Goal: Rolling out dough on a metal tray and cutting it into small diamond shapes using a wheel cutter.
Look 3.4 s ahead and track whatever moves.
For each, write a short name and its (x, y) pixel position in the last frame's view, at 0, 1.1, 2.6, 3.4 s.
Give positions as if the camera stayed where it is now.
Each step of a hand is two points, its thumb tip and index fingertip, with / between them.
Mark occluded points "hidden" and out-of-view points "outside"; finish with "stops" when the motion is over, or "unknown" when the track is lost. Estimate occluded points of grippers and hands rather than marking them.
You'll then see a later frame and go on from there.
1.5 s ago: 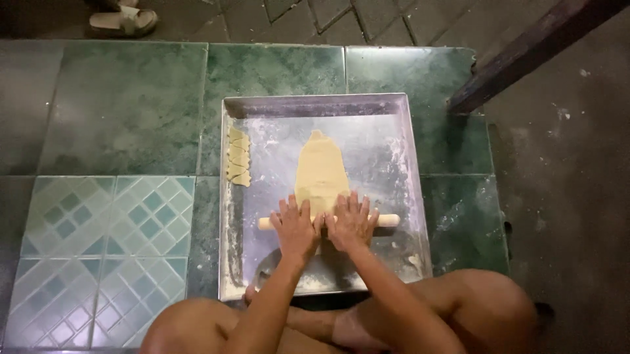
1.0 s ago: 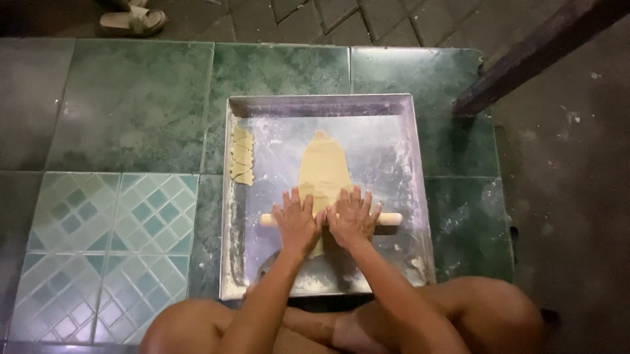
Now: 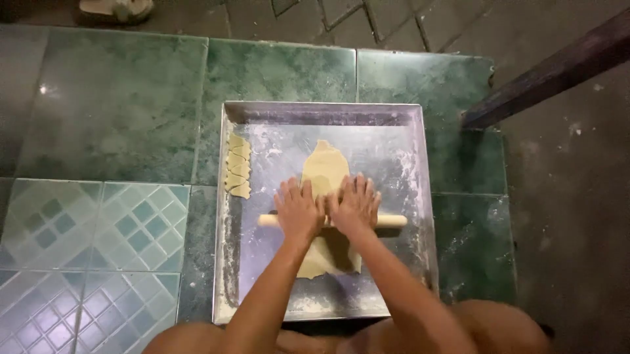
wooden rolling pin: (332, 221) (334, 201) (339, 179) (339, 159)
left hand: (321, 199)/(307, 184) (321, 198)/(308, 180) (323, 158)/(311, 143) (323, 157)/(310, 137)
right hand: (335, 194)/(348, 180) (334, 195)/(343, 176) (340, 155)/(353, 138) (345, 153)/(354, 135)

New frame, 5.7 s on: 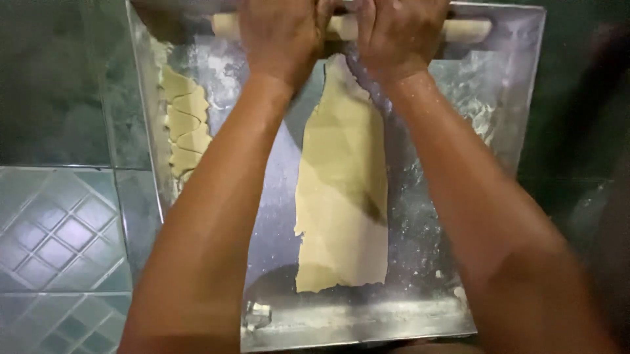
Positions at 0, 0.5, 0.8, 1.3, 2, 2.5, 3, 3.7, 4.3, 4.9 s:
wooden rolling pin: (349, 28) (353, 101) (363, 155) (361, 122) (371, 168) (371, 197) (382, 250) (382, 175) (367, 259) (358, 234)
large sheet of dough: (342, 182) (342, 182) (342, 182) (342, 182) (342, 182) (342, 182) (342, 182) (342, 182) (342, 182) (356, 177)
left hand: outside (321, 103)/(306, 60) (324, 161)/(313, 120) (337, 111)/(310, 71) (312, 112)/(287, 79) (319, 152)/(299, 120) (327, 199)/(309, 165) (334, 117)/(316, 84) (322, 222)/(300, 195) (321, 218)/(294, 190)

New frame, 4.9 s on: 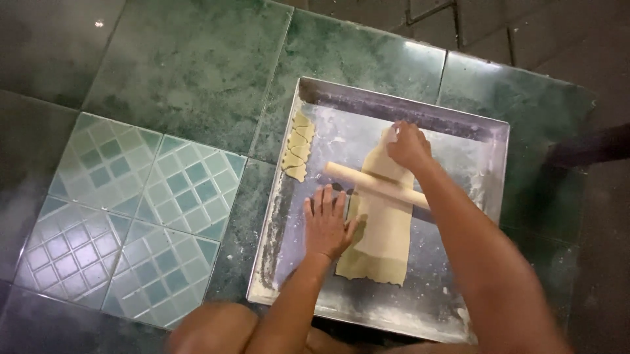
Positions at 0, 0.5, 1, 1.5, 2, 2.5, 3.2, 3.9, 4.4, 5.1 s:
wooden rolling pin: (394, 191) (394, 191) (394, 191) (401, 211) (402, 187) (396, 176) (396, 171) (392, 199) (398, 177) (398, 169)
large sheet of dough: (382, 212) (380, 214) (383, 221) (373, 226) stops
left hand: (357, 220)/(343, 192) (359, 215)/(344, 192) (359, 216)/(343, 191) (360, 213)/(345, 189) (373, 173)/(361, 161) (359, 167)/(345, 159) (354, 158)/(346, 142) (352, 200)/(339, 178) (359, 161)/(347, 145) (359, 151)/(350, 134)
right hand: (392, 144)/(398, 128) (394, 155)/(390, 149) (390, 177)/(386, 175) (391, 211)/(393, 188) (399, 188)/(398, 176) (407, 166)/(416, 150) (414, 166)/(423, 151) (405, 202)/(418, 188) (414, 166)/(426, 150) (413, 156)/(426, 145)

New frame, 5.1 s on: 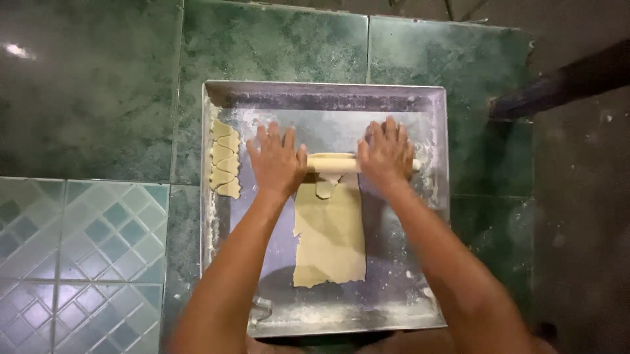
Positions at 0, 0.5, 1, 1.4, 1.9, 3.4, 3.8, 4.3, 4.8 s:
wooden rolling pin: (339, 165) (337, 194) (336, 182) (341, 172) (340, 163) (328, 196) (322, 177) (317, 175) (317, 168)
left hand: (303, 149)/(290, 132) (304, 206)/(289, 183) (297, 167)/(289, 155) (302, 147)/(294, 129) (307, 126)/(294, 105) (302, 211)/(284, 199) (288, 177)/(271, 171) (274, 168)/(262, 156) (270, 156)/(261, 140)
right hand: (361, 143)/(373, 128) (361, 197)/(372, 179) (361, 173)/(370, 153) (363, 156)/(377, 137) (373, 132)/(387, 118) (363, 195)/(371, 179) (349, 147)/(361, 132) (347, 141)/(360, 133) (350, 136)/(362, 131)

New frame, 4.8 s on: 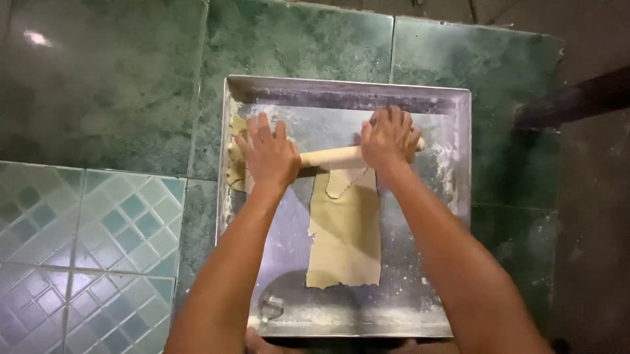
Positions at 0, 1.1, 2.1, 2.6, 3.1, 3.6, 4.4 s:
wooden rolling pin: (333, 155) (342, 214) (354, 239) (349, 250) (347, 223) (346, 214) (352, 254)
left hand: (286, 141)/(278, 125) (309, 238)/(297, 215) (297, 250)/(302, 233) (305, 256)/(295, 233) (307, 203)/(288, 189) (306, 183)/(291, 165) (307, 258)/(284, 233)
right hand: (368, 125)/(379, 120) (373, 226)/(386, 217) (379, 241)/(393, 233) (377, 246)/(393, 237) (371, 206)/(384, 189) (370, 189)/(389, 170) (371, 285)/(395, 251)

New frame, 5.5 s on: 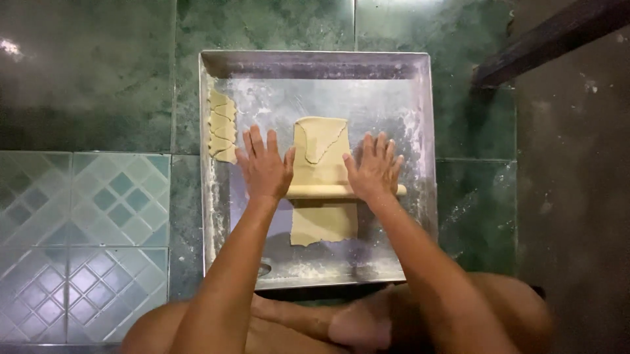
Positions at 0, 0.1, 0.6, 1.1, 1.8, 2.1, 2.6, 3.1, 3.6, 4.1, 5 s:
wooden rolling pin: (330, 192) (329, 192) (329, 216) (326, 242) (332, 239) (348, 241) stops
small metal cookie cutter: (264, 267) (264, 267) hidden hidden hidden hidden (293, 217) (299, 223) (307, 217) (308, 215) (316, 216)
left hand: (293, 151)/(270, 134) (291, 152)/(270, 136) (289, 209)/(274, 192) (272, 239)/(263, 220) (254, 260)/(245, 252) (246, 254)/(246, 251) (285, 219)/(282, 217) (293, 225)/(291, 218) (300, 225)/(303, 204) (302, 224)/(297, 213) (309, 217)/(310, 216)
right hand: (346, 158)/(369, 137) (346, 159)/(367, 139) (353, 209)/(368, 193) (357, 255)/(363, 234) (362, 246)/(362, 237) (363, 238)/(366, 232) (345, 244)/(346, 236) (342, 246)/(345, 236) (343, 246)/(344, 237) (339, 246)/(341, 232) (334, 249)/(338, 236)

